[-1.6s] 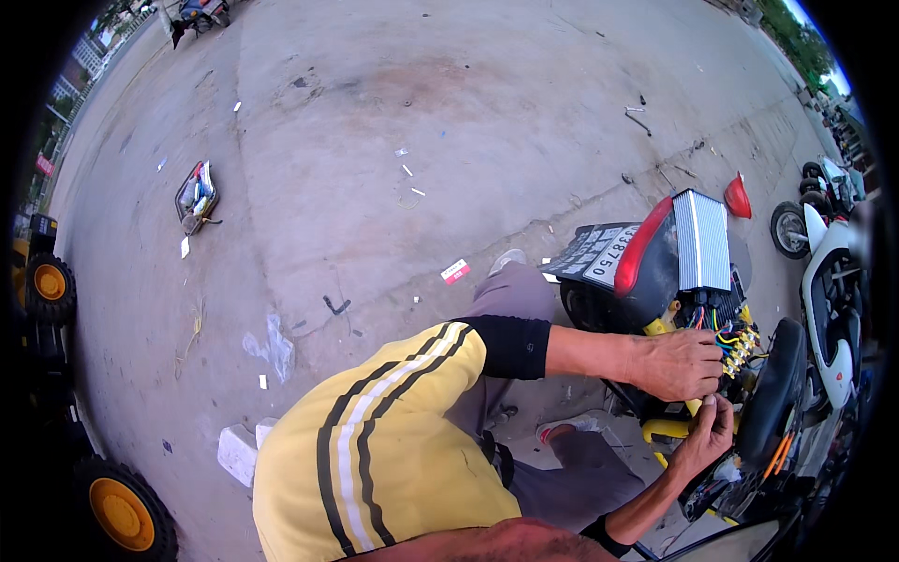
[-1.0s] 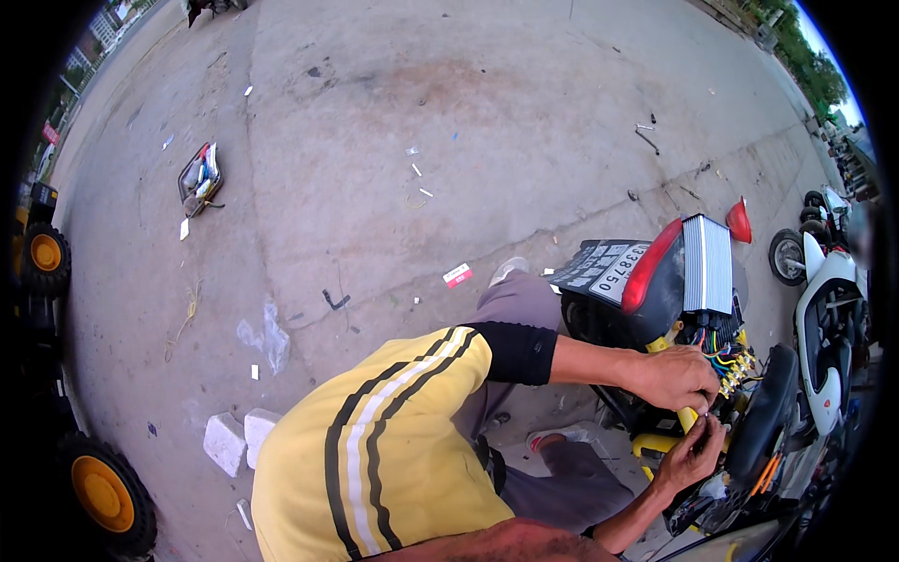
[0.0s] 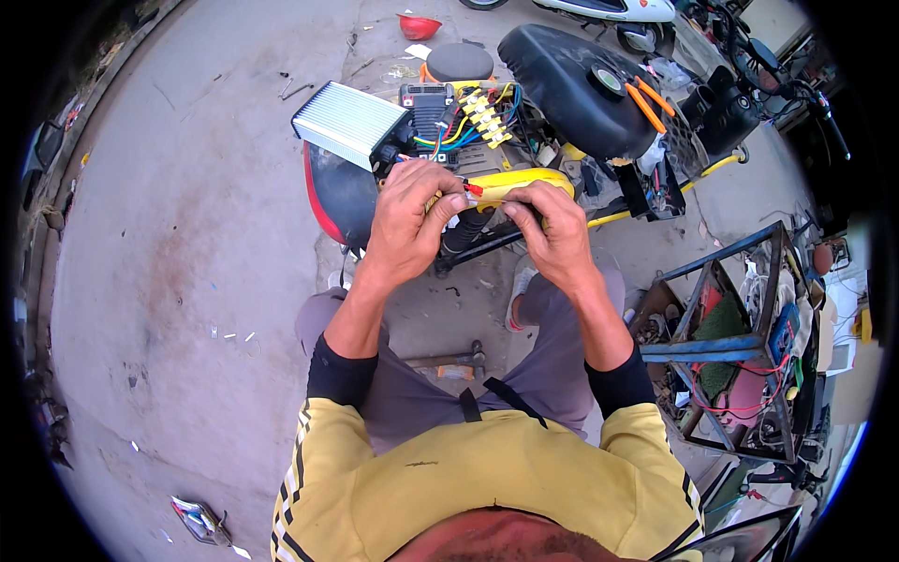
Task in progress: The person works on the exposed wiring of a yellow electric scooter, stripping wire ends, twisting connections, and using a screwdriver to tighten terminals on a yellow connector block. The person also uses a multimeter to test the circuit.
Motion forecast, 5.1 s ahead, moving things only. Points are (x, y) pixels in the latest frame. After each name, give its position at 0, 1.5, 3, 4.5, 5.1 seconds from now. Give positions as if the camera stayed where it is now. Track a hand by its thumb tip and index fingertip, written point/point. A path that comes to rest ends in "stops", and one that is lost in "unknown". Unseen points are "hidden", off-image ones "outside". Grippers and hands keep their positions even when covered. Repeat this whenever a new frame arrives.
left hand: (463, 197)/(453, 195) (464, 208)/(473, 192) (463, 196)/(449, 200) (442, 180)/(428, 195) (430, 175)/(421, 179)
right hand: (509, 208)/(514, 199) (482, 209)/(483, 201) (488, 217)/(495, 210) (468, 213)/(472, 207) (472, 198)/(475, 191)

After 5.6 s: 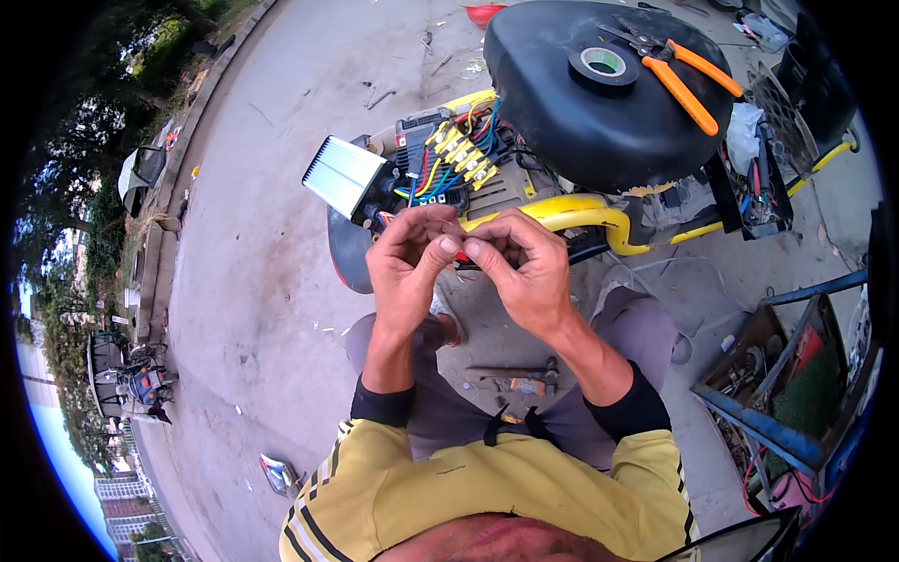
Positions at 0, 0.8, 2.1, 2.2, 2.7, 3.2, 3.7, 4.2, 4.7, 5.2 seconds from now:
bundle of coloured controller wires with plastic connectors: (458, 253) (433, 256) (421, 251) (421, 254) (418, 249) (421, 243) (427, 252) stops
left hand: (455, 236)/(448, 216) (404, 192)/(409, 195) (381, 172)/(383, 167) (383, 172)/(384, 167) (374, 172)/(376, 168) (385, 171)/(387, 165) (398, 164)/(407, 161) (403, 175)/(409, 171) (394, 173)/(403, 172) (395, 171)/(404, 170)
right hand: (468, 244)/(473, 240) (485, 242)/(483, 230) outside outside/(499, 560) (476, 225)/(467, 220) (503, 189)/(504, 186) (519, 199)/(520, 195) (557, 193)/(556, 185) (582, 182)/(594, 178) (565, 186)/(578, 171)

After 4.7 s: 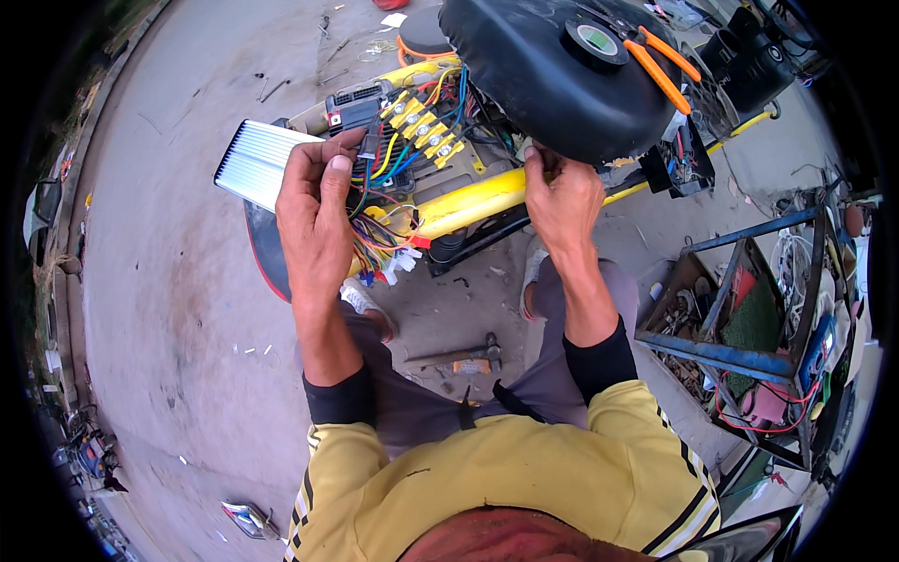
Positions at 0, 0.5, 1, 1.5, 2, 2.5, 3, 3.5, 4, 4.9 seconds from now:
bundle of coloured controller wires with plastic connectors: (384, 247) (383, 240) (384, 243) (385, 241) (390, 244) (390, 245) (402, 246) (403, 247) (405, 248) (395, 243)
left hand: (341, 153)/(349, 152) (340, 151)/(347, 150) (339, 150)/(345, 145) (350, 150)/(347, 149) (359, 151)/(355, 149) (360, 152)/(355, 148) (374, 149)/(365, 145) (373, 148)/(365, 147) (374, 147)/(368, 148) (362, 135)/(361, 136)
right hand: (533, 154)/(544, 150) (515, 159)/(528, 144) (509, 166)/(525, 135) (514, 163)/(520, 139) (513, 163)/(522, 137) (517, 164)/(522, 141) (526, 179)/(530, 159) (499, 199)/(503, 181) (464, 210)/(468, 196) (473, 239)/(480, 224)

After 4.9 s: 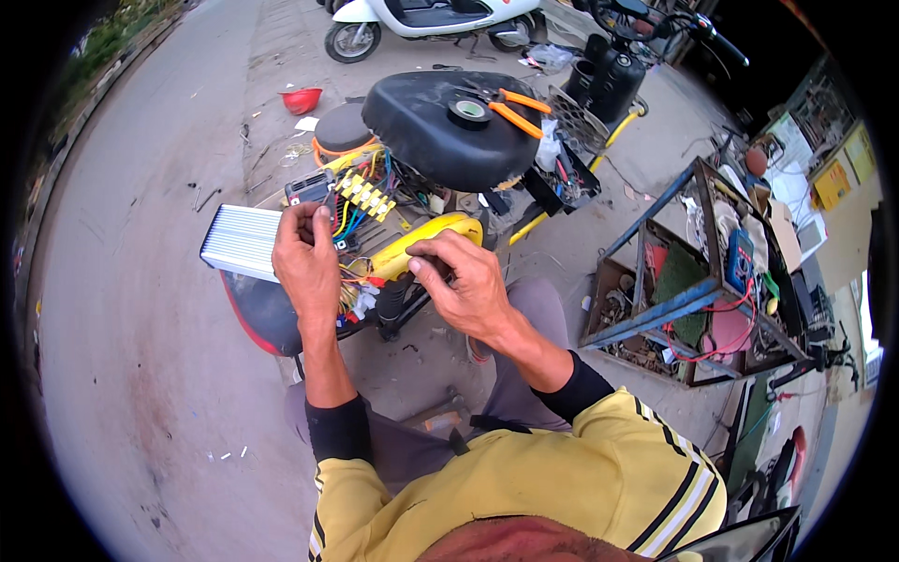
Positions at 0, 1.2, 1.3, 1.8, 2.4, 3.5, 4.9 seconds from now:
bundle of coloured controller wires with plastic connectors: (355, 291) (297, 292) (288, 313) (334, 301) (336, 293) (338, 271) (355, 276)
small teal socket driver: hidden (505, 317) (505, 317) (519, 327) (537, 339) (452, 226) (368, 186)
left hand: (320, 209)/(318, 212) (260, 206)/(258, 209) (247, 224)/(246, 227) (273, 216)/(273, 220) (281, 200)/(281, 201) (304, 187)/(299, 190) (339, 183)/(350, 187)
right hand: (415, 264)/(418, 253) (519, 416)/(520, 414) (511, 376)/(512, 371) (510, 327)/(515, 317) (541, 342)/(542, 339) (465, 246)/(445, 238) (367, 205)/(369, 180)

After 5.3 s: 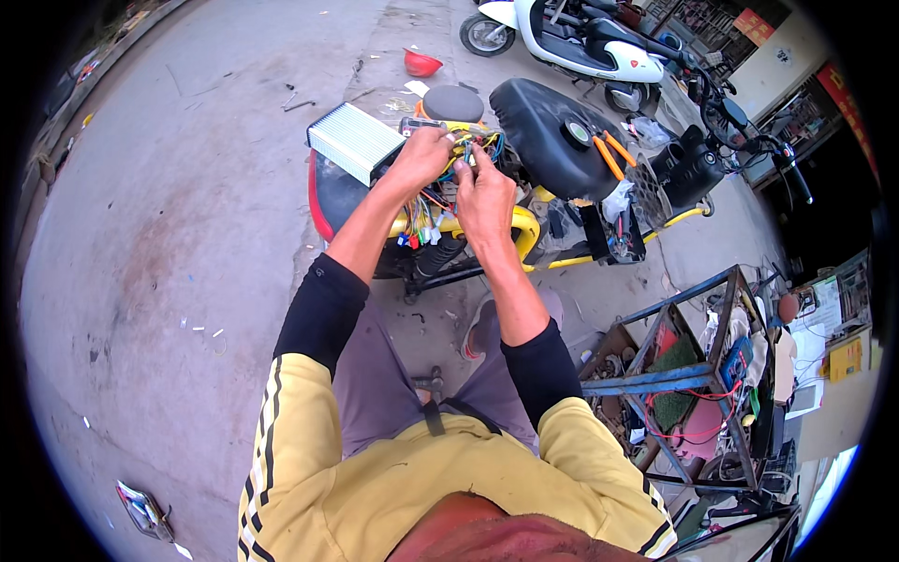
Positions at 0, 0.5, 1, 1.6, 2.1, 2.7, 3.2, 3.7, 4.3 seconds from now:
small teal socket driver: (471, 156) (472, 153) (467, 150) (483, 138) (497, 127) (500, 136) (473, 142) stops
right hand: (460, 166)/(472, 150) (471, 172)/(481, 146) (469, 168)/(477, 145) (486, 169)/(477, 149) (505, 141)/(505, 124) (500, 136)/(500, 122) (490, 158)/(488, 140) (496, 156)/(490, 139) (516, 158)/(489, 140)

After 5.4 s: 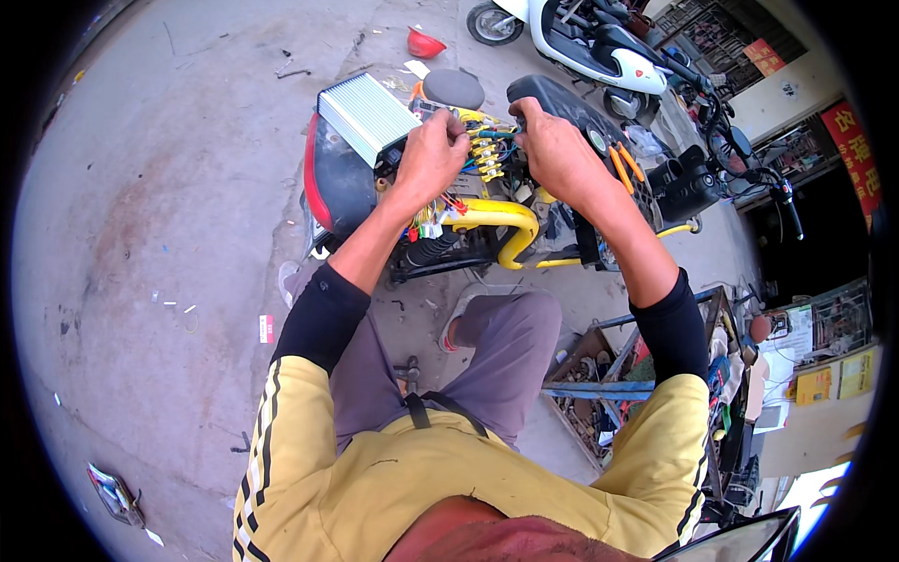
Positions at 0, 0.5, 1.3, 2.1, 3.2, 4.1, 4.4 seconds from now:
small teal socket driver: (497, 135) (499, 145) (502, 135) (494, 136) (524, 163) (501, 136) (504, 138)
right hand: (523, 143)/(521, 134) (519, 140)/(523, 135) (522, 140)/(536, 141) (511, 143)/(523, 140) (517, 174)/(521, 177) (493, 141)/(498, 131) (498, 144)/(503, 136)

